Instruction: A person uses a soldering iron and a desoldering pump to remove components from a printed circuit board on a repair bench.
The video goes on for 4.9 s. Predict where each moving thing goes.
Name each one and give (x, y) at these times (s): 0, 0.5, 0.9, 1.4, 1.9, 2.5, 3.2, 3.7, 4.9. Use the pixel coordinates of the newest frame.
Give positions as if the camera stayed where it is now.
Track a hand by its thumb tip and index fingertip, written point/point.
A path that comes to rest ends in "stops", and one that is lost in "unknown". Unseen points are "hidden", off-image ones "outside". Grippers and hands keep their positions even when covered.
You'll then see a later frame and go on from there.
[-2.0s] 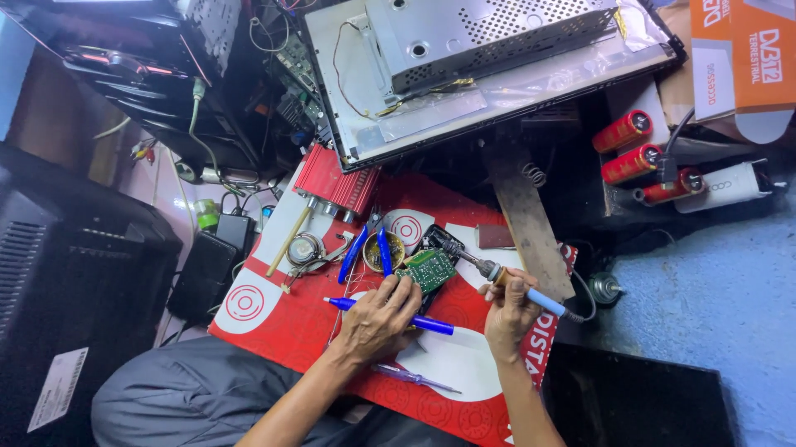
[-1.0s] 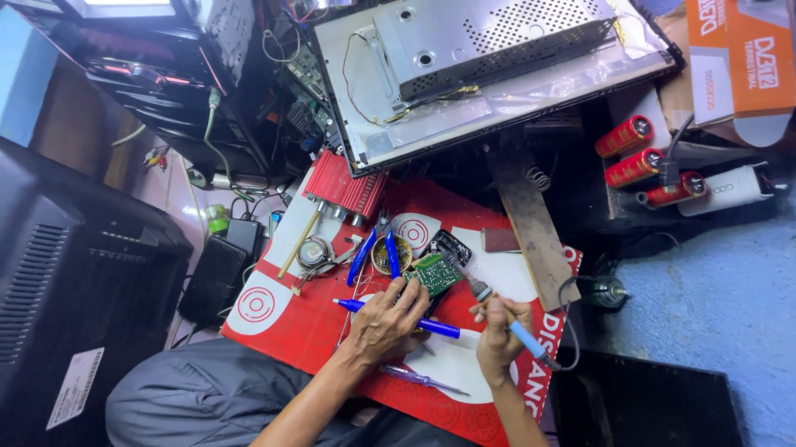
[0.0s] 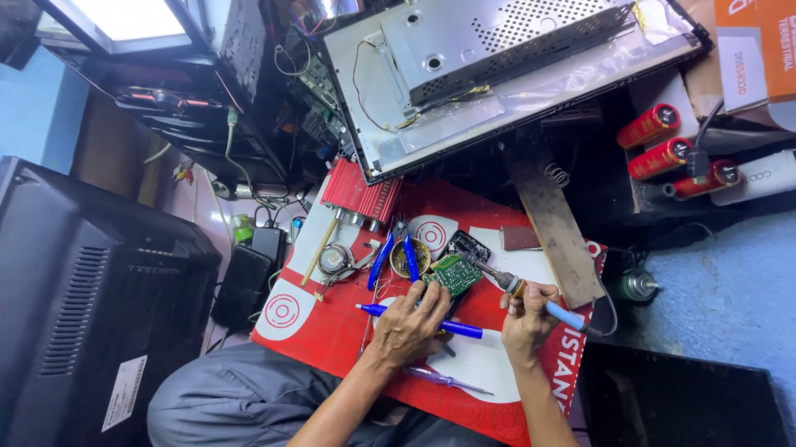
left hand: (437, 321)/(445, 291) (449, 328)/(450, 280) (446, 328)/(450, 284) (449, 318)/(448, 282) (450, 316)/(449, 285) (451, 315)/(449, 285) (451, 312)/(448, 284) stops

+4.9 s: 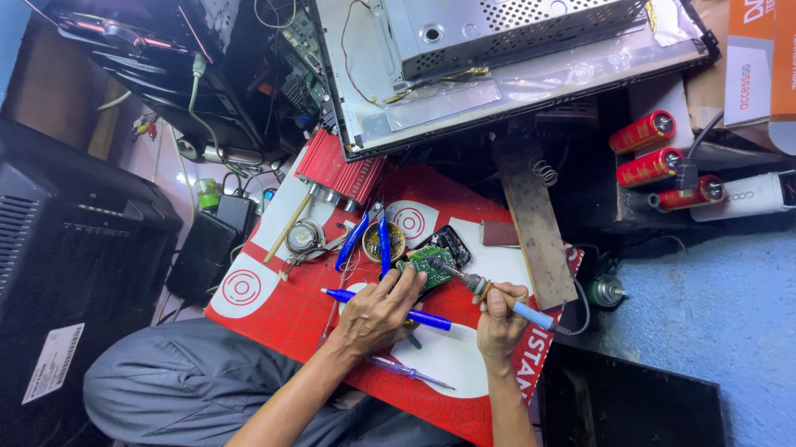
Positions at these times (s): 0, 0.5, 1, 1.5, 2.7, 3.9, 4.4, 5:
soldering iron with light blue handle: (496, 294) (495, 305) (491, 309) (485, 315) (490, 308) stops
right hand: (496, 287)/(495, 287) (500, 302)/(497, 295) (490, 303)/(493, 298) (474, 307)/(483, 305) (485, 299)/(486, 296) (496, 294)/(492, 290) stops

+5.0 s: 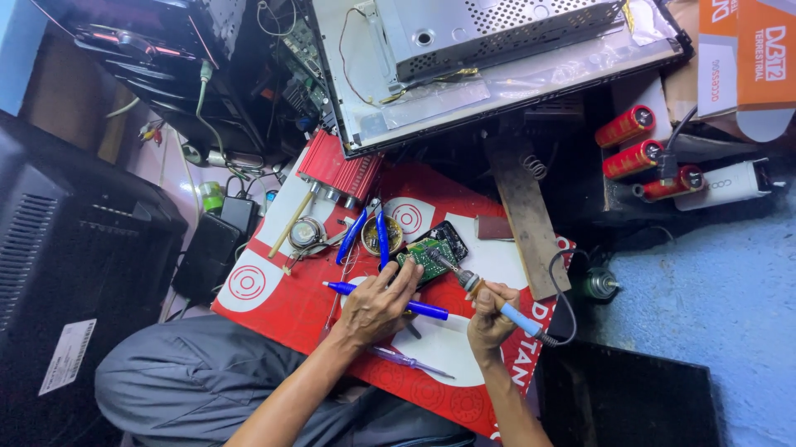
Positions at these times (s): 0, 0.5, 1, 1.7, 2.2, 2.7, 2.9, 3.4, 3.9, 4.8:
soldering iron with light blue handle: (489, 296) (488, 296) (484, 301) (486, 296) (489, 286) (498, 263) (498, 263) (494, 275) (488, 291) (492, 284)
right hand: (489, 288)/(487, 284) (482, 290)/(489, 286) (476, 301)/(483, 292) (480, 290)/(485, 285) (485, 278)/(486, 276) (499, 250)/(497, 257) (498, 249)/(497, 257) (498, 262)/(493, 271) (486, 281)/(483, 285) (487, 276)/(486, 277)

